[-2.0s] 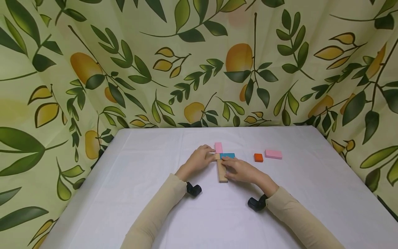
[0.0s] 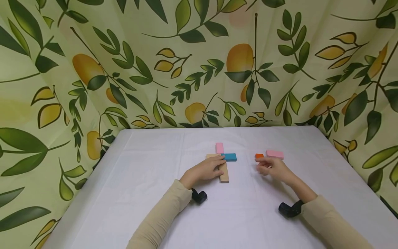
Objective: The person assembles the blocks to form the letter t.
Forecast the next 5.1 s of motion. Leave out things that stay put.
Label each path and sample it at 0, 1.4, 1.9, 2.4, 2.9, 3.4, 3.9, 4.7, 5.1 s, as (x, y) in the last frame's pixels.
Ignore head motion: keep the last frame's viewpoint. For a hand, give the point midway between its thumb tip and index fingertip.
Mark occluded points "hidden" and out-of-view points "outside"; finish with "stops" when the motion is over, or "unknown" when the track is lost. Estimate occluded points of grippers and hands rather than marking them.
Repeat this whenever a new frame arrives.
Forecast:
orange square block: (259, 157) (259, 157) (259, 158) (259, 158) (259, 159) (259, 161) (256, 164) (253, 167) (250, 169)
right hand: (259, 166) (264, 158) (264, 159) (265, 159) (265, 160) (264, 162) (261, 165) (257, 169) (255, 171)

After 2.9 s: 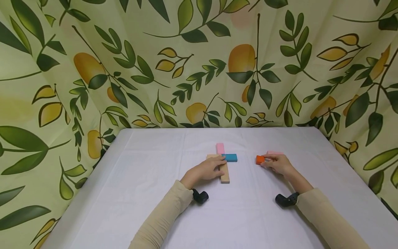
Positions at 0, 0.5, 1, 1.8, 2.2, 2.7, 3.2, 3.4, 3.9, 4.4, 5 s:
orange square block: (260, 160) (260, 162) (257, 164) (254, 167) (251, 170) (248, 173) (247, 175) (246, 175) (244, 177) (242, 179) (239, 181)
right hand: (265, 161) (264, 162) (262, 166) (258, 170) (256, 172) (253, 175) (251, 177) (250, 177) (248, 179) (246, 181) (243, 184)

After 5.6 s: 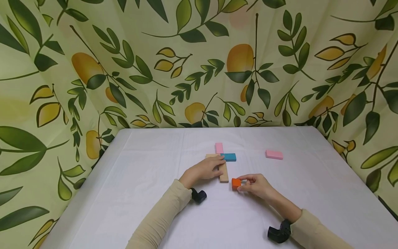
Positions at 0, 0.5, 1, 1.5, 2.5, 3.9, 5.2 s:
orange square block: (236, 183) (236, 185) (233, 186) (232, 187) (232, 187) (230, 188) (229, 187)
right hand: (240, 186) (239, 187) (237, 189) (236, 190) (236, 190) (234, 192) (232, 192)

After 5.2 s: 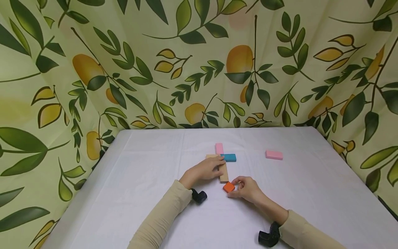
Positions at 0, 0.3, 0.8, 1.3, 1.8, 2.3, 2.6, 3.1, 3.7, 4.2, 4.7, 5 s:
right hand: (232, 193) (232, 192) (235, 190) (239, 187) (245, 181) (253, 174) (257, 171) (264, 166) (270, 161) (274, 158) (279, 155) (281, 155)

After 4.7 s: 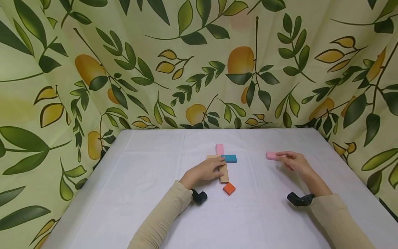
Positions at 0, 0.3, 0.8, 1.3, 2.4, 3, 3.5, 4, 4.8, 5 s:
pink rectangular block: (274, 156) (274, 156) (274, 156) (274, 156) (275, 155) (275, 156) (274, 158) (272, 158) (268, 159) (267, 160)
right hand: (280, 156) (281, 156) (283, 156) (282, 156) (283, 157) (283, 158) (281, 159) (279, 159) (274, 160) (273, 161)

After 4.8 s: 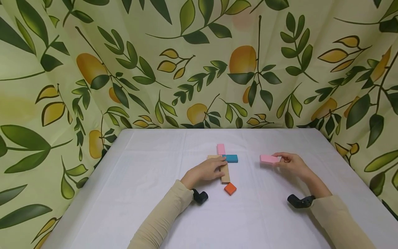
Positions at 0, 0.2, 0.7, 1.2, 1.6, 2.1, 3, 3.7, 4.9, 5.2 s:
pink rectangular block: (270, 160) (269, 160) (266, 163) (263, 165) (261, 167) (258, 169) (254, 175) (252, 180) (250, 185) (250, 187)
right hand: (276, 160) (274, 161) (272, 164) (269, 166) (267, 168) (264, 170) (260, 176) (258, 181) (256, 186) (257, 188)

